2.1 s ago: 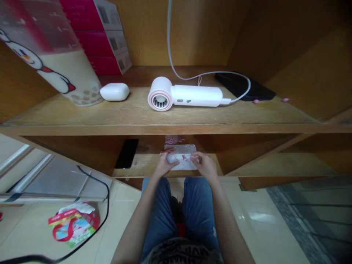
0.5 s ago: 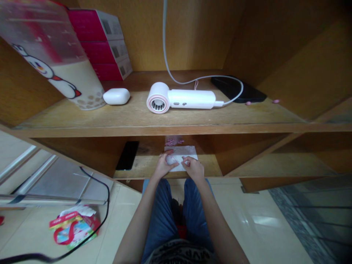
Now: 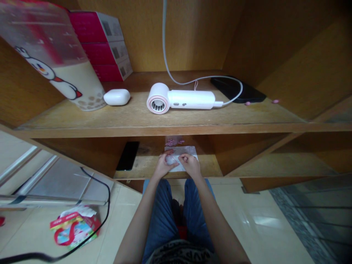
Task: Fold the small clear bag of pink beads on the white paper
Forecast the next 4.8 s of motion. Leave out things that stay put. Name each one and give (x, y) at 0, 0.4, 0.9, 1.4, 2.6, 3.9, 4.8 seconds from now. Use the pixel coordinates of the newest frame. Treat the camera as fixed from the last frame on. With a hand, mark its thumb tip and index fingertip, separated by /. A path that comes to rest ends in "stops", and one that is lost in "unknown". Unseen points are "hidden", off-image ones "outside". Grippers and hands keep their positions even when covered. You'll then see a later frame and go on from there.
right hand: (180, 157)/(180, 159) (186, 157)/(187, 157) (185, 159)/(187, 161) (181, 157)/(181, 158) (185, 157)/(186, 158) (184, 157)/(184, 156) (178, 157)/(177, 157)

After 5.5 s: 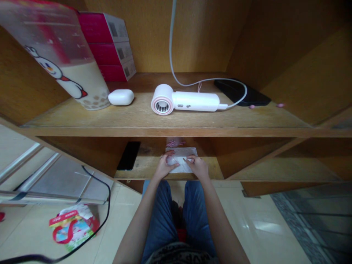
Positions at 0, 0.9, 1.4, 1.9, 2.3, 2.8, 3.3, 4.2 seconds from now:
small clear zip bag with pink beads: (173, 161) (173, 160) (172, 161) (180, 165) (181, 167) (180, 167) (179, 168) (184, 172)
left hand: (178, 164)/(174, 154) (178, 164)/(174, 153) (177, 163)/(174, 152) (174, 161)/(174, 156) (176, 162)/(177, 162) (174, 162)/(174, 164) (172, 164)/(174, 167) (184, 171)/(184, 172)
right hand: (186, 160)/(188, 159) (182, 159)/(182, 161) (177, 161)/(176, 162) (186, 162)/(184, 158) (188, 163)/(186, 159) (188, 165)/(185, 164) (186, 167)/(184, 167) (186, 171)/(186, 173)

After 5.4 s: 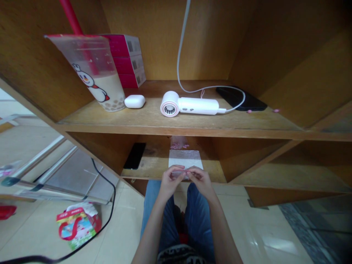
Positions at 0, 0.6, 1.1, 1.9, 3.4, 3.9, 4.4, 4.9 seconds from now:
small clear zip bag with pink beads: (184, 174) (187, 170) (191, 148) hidden hidden hidden hidden hidden
left hand: (185, 174)/(184, 171) (179, 166)/(184, 165) (168, 154)/(167, 153) (167, 156)/(167, 156) stops
right hand: (187, 173)/(185, 174) (192, 170)/(193, 160) (194, 151)/(194, 151) (195, 141)/(195, 140) (207, 153)/(204, 155) stops

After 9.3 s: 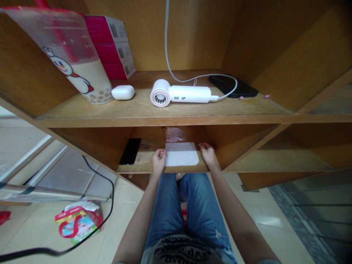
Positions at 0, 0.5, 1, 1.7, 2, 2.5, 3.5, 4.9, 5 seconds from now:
left hand: (166, 151)/(166, 152) (166, 151)/(166, 152) (166, 152)/(166, 152) (166, 152)/(166, 152) (166, 151)/(166, 152) (166, 151)/(166, 152) (165, 152)/(166, 152) (188, 147)/(187, 142) (188, 148)/(187, 143)

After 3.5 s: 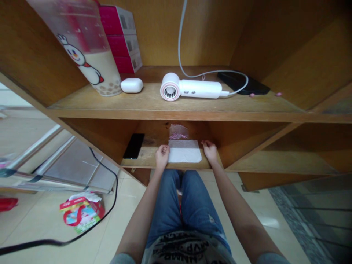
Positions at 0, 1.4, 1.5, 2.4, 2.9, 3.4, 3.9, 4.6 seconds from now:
small clear zip bag: hidden hidden hidden (179, 138) (188, 146) (186, 152) (188, 161) (188, 160)
left hand: (168, 148)/(169, 148) (191, 144)/(190, 139) (191, 145)/(190, 140) (191, 142)/(191, 136) (181, 143)/(181, 142) (180, 149)/(178, 148) (188, 156)/(188, 163) (186, 156)/(187, 165)
right hand: (203, 142)/(200, 144) (203, 141)/(201, 143) (204, 141)/(201, 144) (204, 141)/(201, 143) (198, 145)/(194, 147) (195, 152)/(193, 155) (189, 160)/(187, 161) (191, 157)/(190, 161)

